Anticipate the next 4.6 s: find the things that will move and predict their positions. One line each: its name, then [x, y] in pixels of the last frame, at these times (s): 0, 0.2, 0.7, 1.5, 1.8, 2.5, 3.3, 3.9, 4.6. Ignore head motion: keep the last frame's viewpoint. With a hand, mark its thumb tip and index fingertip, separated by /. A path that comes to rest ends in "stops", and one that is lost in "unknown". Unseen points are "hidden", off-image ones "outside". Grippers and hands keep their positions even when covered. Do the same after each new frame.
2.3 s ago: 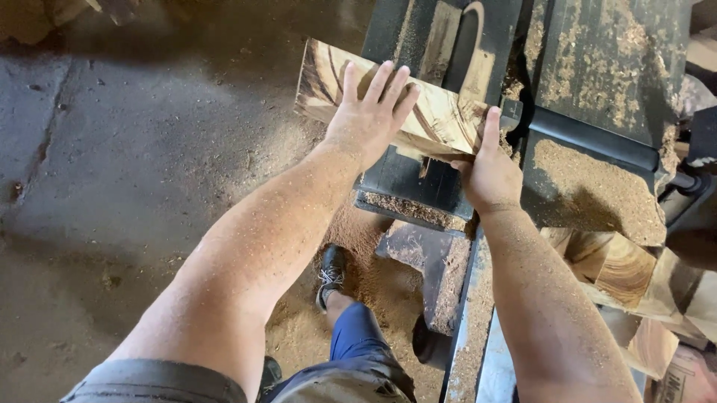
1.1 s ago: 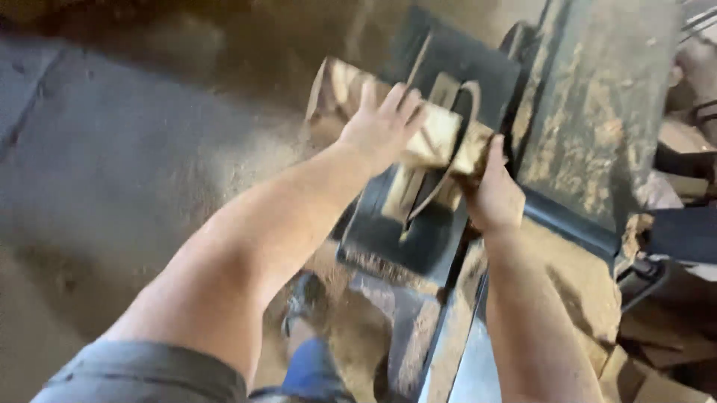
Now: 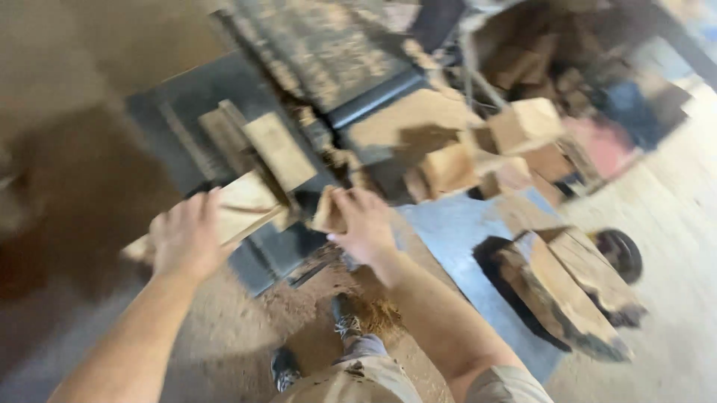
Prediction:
long pale wood block with dark grain: [207, 222] [212, 221] [216, 217] [236, 268] [282, 276] [297, 242] [296, 231] [292, 240] [280, 240]
small wood end offcut: [332, 210] [356, 227] [544, 204] hidden hidden hidden hidden hidden hidden
left hand: [236, 242]/[216, 190] [243, 243]/[217, 189] [243, 244]/[214, 190] [266, 287]/[231, 245] [308, 289]/[291, 247] [289, 281]/[267, 230] [289, 270]/[264, 218] [294, 272]/[259, 231] [282, 273]/[250, 230]
right hand: [330, 240]/[336, 190] [353, 251]/[359, 209] [525, 216]/[555, 197] [427, 247]/[424, 231] [360, 264]/[354, 237] [354, 229]/[348, 212] [352, 220]/[346, 202] [345, 237]/[330, 190] [333, 236]/[318, 186]

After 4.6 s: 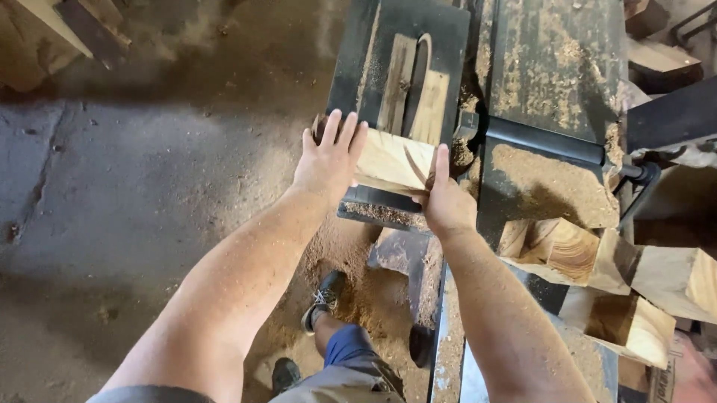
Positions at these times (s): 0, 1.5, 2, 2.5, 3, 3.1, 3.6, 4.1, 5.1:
long pale wood block with dark grain: [375, 157] [377, 125] [380, 113] [371, 85] [372, 56] [371, 56] [358, 72] [362, 86] [364, 99]
small pale square wood piece: hidden hidden hidden [439, 102] [439, 86] [443, 104] [430, 167] [446, 227] [557, 303]
left hand: [349, 184]/[365, 125] [340, 144]/[365, 90] [346, 138]/[367, 78] [360, 86]/[373, 54] [360, 60]/[371, 31] [358, 57]/[372, 30] [341, 101]/[369, 47] [337, 116]/[364, 56] [344, 127]/[358, 67]
right hand: [416, 196]/[447, 145] [423, 163]/[449, 114] [425, 152]/[450, 103] [427, 131]/[452, 75] [418, 105]/[447, 57] [415, 114]/[463, 76] [410, 184]/[460, 164] [441, 232]/[488, 223] [557, 320]/[570, 301]

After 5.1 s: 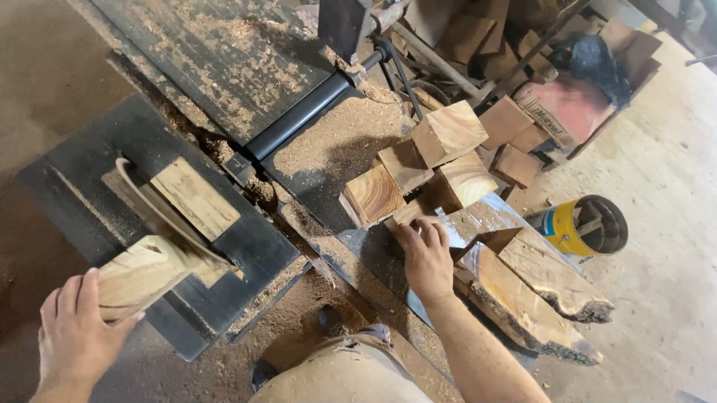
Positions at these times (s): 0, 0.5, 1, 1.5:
long pale wood block with dark grain: [129, 280] [144, 327] [217, 302] [227, 285]
left hand: [142, 315]/[90, 272] [153, 364]/[111, 323] [226, 334]/[176, 297] [224, 322]/[167, 288]
right hand: [415, 244]/[407, 225] [372, 263]/[372, 248] [270, 294]/[258, 267] [277, 271]/[266, 249]

